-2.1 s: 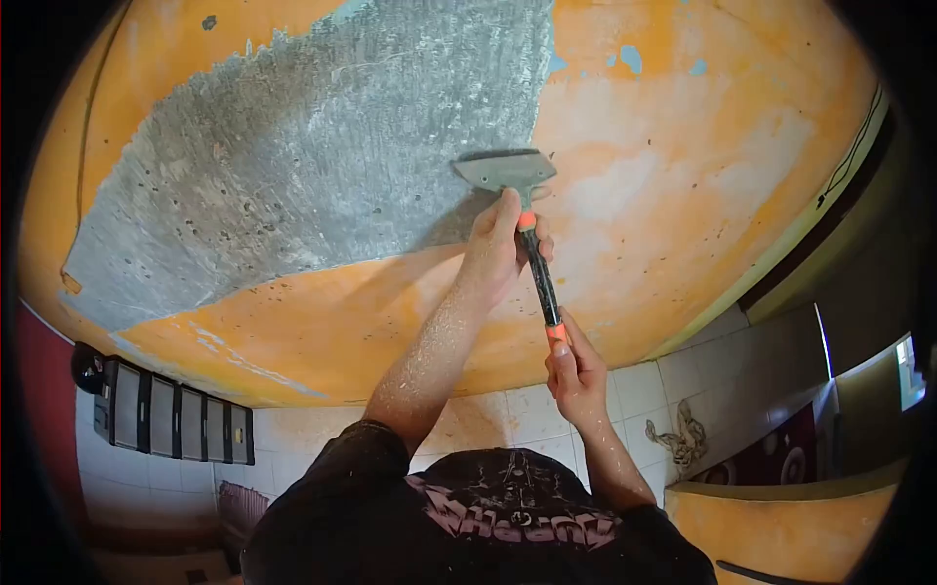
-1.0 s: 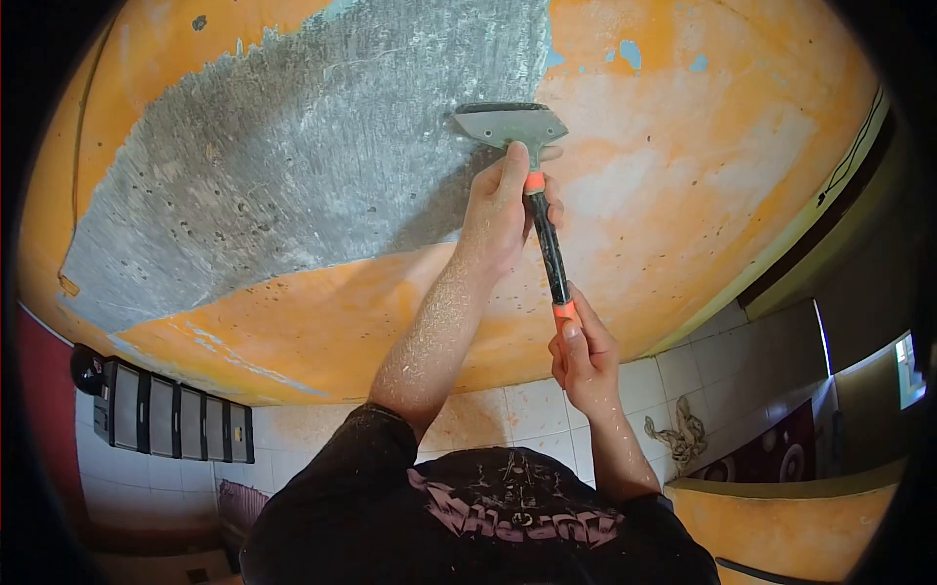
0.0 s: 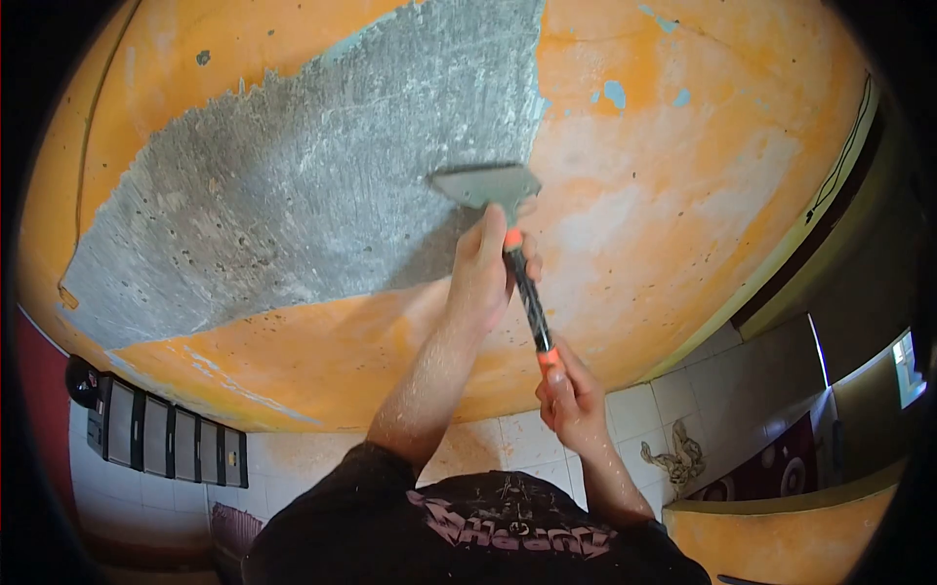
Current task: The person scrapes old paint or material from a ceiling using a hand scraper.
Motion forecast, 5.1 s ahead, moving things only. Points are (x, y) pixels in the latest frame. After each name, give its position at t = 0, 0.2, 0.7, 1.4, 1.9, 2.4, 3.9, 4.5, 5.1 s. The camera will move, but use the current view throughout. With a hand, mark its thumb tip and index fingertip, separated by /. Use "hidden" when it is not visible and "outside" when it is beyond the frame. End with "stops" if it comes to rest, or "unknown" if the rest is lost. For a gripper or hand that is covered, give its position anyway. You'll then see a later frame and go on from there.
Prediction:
hand scraper with black and orange handle: (514, 240) (529, 178) (545, 133) (535, 161) (545, 129) (556, 74) (556, 51) (565, 50) (554, 79)
left hand: (488, 202)/(534, 211) (501, 135)/(549, 149) (519, 84)/(553, 127) (514, 108)/(560, 136) (521, 78)/(563, 109) (528, 28)/(567, 60) (530, 5)/(560, 39) (534, 3)/(562, 38) (532, 31)/(554, 65)
right hand: (556, 364)/(550, 330) (569, 326)/(561, 288) (591, 301)/(576, 261) (582, 321)/(571, 281) (595, 305)/(579, 261) (605, 262)/(587, 221) (624, 258)/(597, 212) (628, 248)/(604, 205) (606, 279)/(588, 232)

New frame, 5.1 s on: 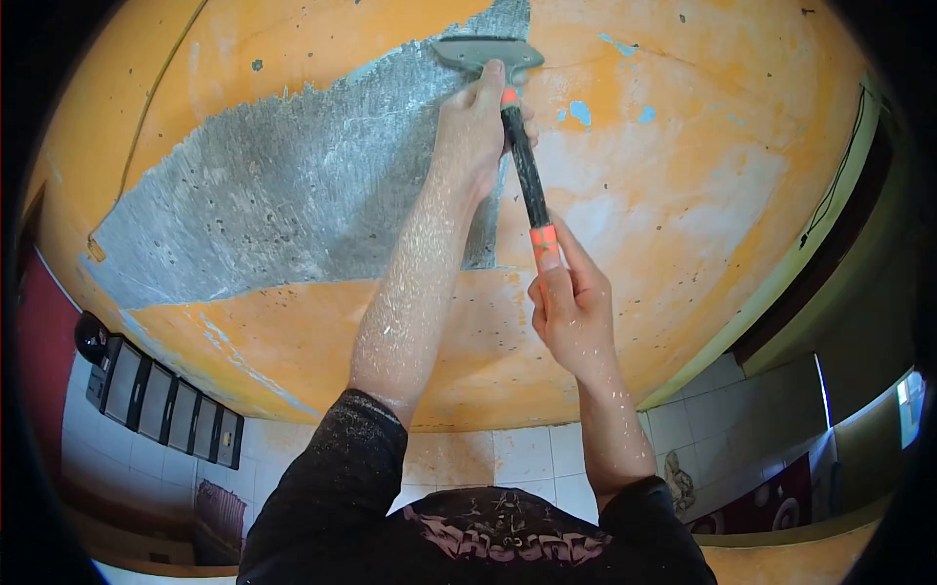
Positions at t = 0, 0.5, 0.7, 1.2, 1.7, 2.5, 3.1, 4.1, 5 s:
hand scraper with black and orange handle: (509, 99) (503, 135) (506, 141) (511, 106) (506, 141) (479, 216) (490, 162) (471, 241) (496, 321)
left hand: (495, 64)/(519, 89) (489, 101)/(513, 123) (491, 105)/(515, 123) (495, 73)/(515, 103) (490, 105)/(514, 131) (464, 173)/(492, 187) (468, 131)/(501, 145) (452, 211)/(483, 218) (489, 300)/(503, 309)
right hand: (546, 256)/(540, 222) (533, 284)/(526, 252) (541, 281)/(533, 247) (548, 248)/(531, 225) (537, 283)/(532, 255) (512, 331)/(512, 299) (530, 295)/(526, 261) (513, 342)/(506, 315) (508, 395)/(510, 375)

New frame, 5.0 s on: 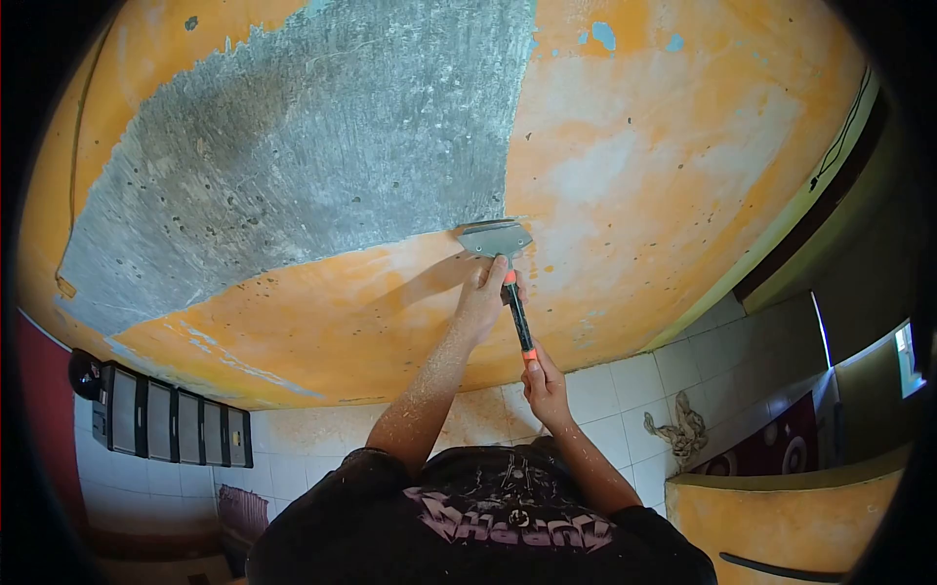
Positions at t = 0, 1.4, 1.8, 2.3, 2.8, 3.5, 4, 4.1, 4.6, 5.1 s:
hand scraper with black and orange handle: (509, 279) (503, 274) (503, 273) (505, 264) (503, 277) (503, 270) (507, 217) (508, 221) (502, 254) (504, 254)
left hand: (500, 257)/(517, 266) (496, 246)/(504, 260) (496, 249)/(507, 261) (498, 239)/(511, 247) (492, 248)/(505, 261) (491, 239)/(507, 261) (492, 192)/(513, 211) (495, 185)/(517, 208) (492, 218)/(514, 232) (494, 223)/(514, 235)
right hand: (531, 361)/(529, 337) (525, 353)/(520, 334) (526, 354)/(523, 333) (527, 348)/(519, 329) (528, 357)/(520, 338) (534, 351)/(522, 343) (537, 319)/(526, 306) (538, 319)/(525, 308) (530, 346)/(517, 342) (528, 341)/(517, 329)

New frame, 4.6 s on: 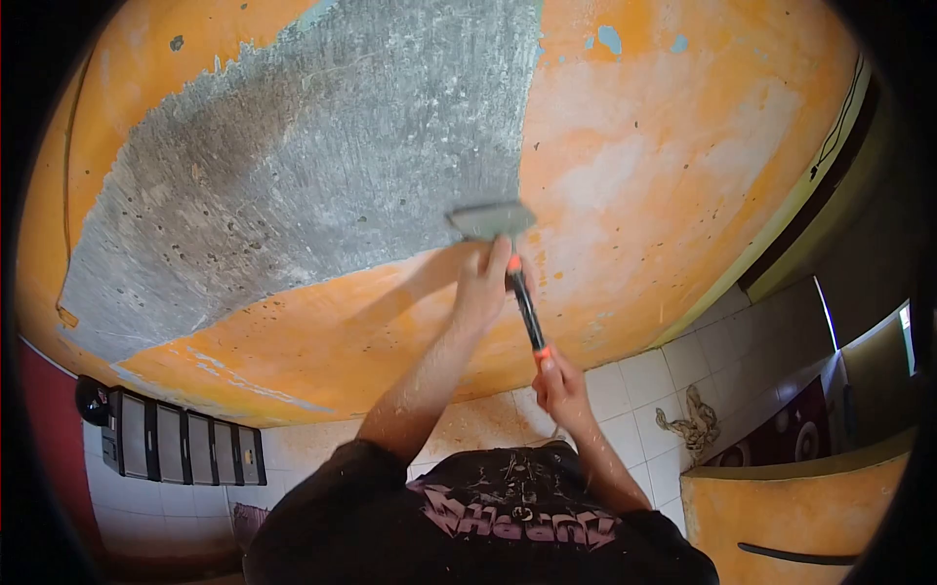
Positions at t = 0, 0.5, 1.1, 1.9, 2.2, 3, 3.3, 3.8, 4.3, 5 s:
hand scraper with black and orange handle: (514, 266) (515, 266) (529, 211) (534, 186) (527, 213) (528, 211) (542, 156) (541, 149) (551, 114) outside
left hand: (503, 232)/(525, 244) (504, 236)/(525, 247) (513, 174)/(533, 201) (516, 155)/(537, 185) (510, 173)/(532, 203) (514, 169)/(534, 200) (520, 116)/(549, 146) (524, 101)/(552, 125) (538, 61)/(564, 93) outside
right hand: (546, 357)/(532, 354) (544, 352)/(532, 341) (566, 323)/(549, 322) (573, 314)/(553, 317) (566, 329)/(549, 325) (573, 330)/(550, 335) (591, 295)/(564, 296) (591, 292)/(562, 276) (602, 269)/(576, 257) (654, 166)/(612, 156)

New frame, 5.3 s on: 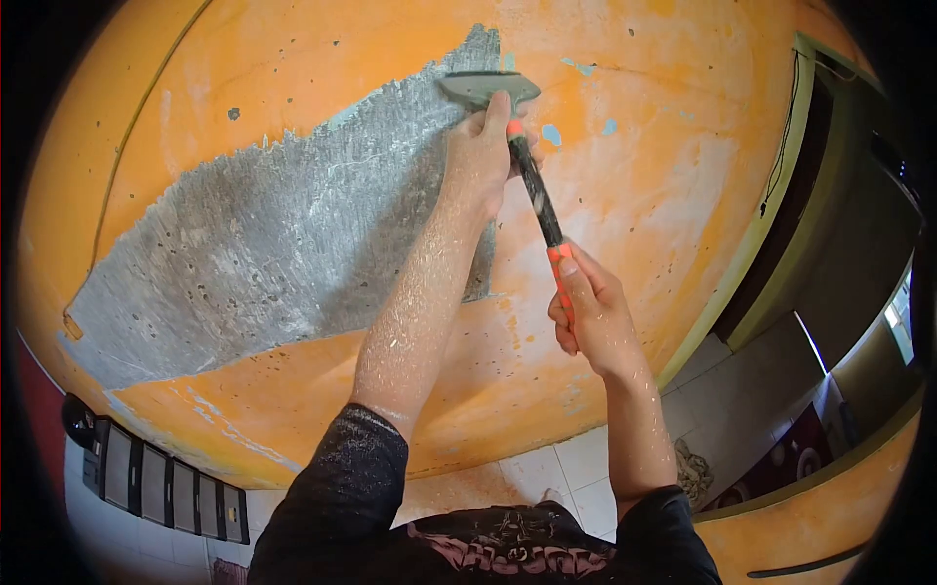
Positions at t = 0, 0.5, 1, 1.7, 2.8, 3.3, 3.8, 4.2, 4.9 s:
hand scraper with black and orange handle: (515, 132) (520, 109) (515, 96) (502, 78) (500, 353) (493, 343) (494, 343) (497, 337) (493, 333)
left hand: (501, 95)/(524, 115) (499, 73)/(524, 93) (496, 62)/(519, 83) (482, 39)/(504, 63) (489, 333)/(509, 331) (483, 324)/(500, 325) (484, 319)/(494, 333) (486, 314)/(501, 327) (485, 311)/(494, 329)
right hand: (568, 255)/(541, 255) (580, 233)/(553, 238) (582, 220)/(556, 218) (569, 206)/(544, 207) (532, 419)/(527, 403) (525, 410)/(517, 396) (523, 406)/(514, 395) (526, 400)/(516, 389) (529, 399)/(519, 389)

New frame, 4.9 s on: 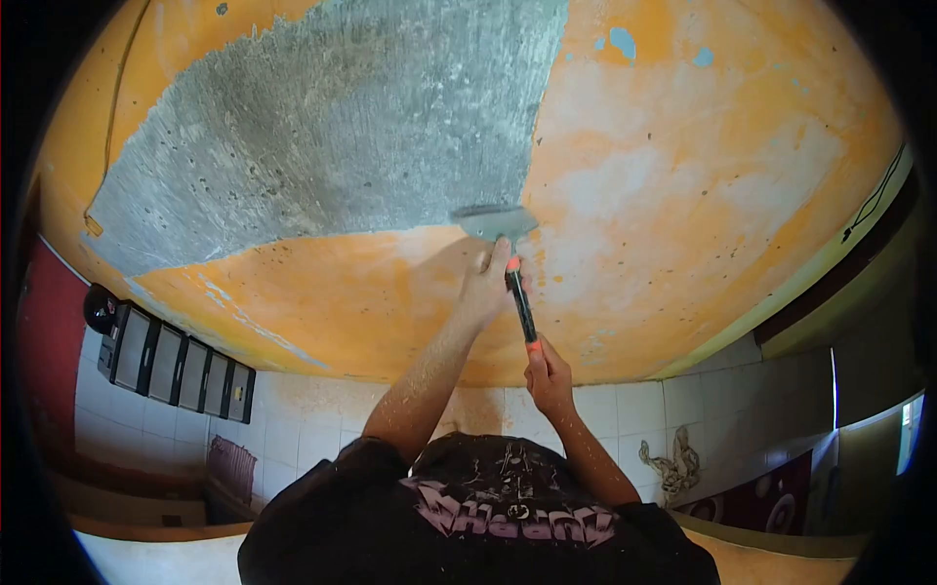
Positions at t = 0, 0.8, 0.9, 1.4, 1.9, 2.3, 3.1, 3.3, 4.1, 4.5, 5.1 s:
hand scraper with black and orange handle: (512, 266) (513, 277) (514, 265) (518, 255) (514, 275) (517, 270) (520, 264) (535, 209) (524, 278) (527, 278) (529, 269)
left hand: (505, 240)/(513, 262) (503, 245)/(516, 270) (504, 238)/(516, 262) (507, 226)/(525, 245) (505, 243)/(518, 269) (511, 233)/(523, 264) (510, 227)/(526, 251) (520, 172)/(537, 203) (518, 248)/(525, 269) (516, 249)/(525, 271) (522, 238)/(533, 258)
right hand: (534, 350)/(527, 335) (534, 357)/(525, 348) (534, 350)/(526, 340) (533, 347)/(523, 332) (536, 354)/(525, 344) (538, 350)/(527, 339) (545, 349)/(535, 336) (555, 318)/(540, 312) (545, 359)/(536, 346) (548, 362)/(545, 344) (553, 348)/(547, 334)

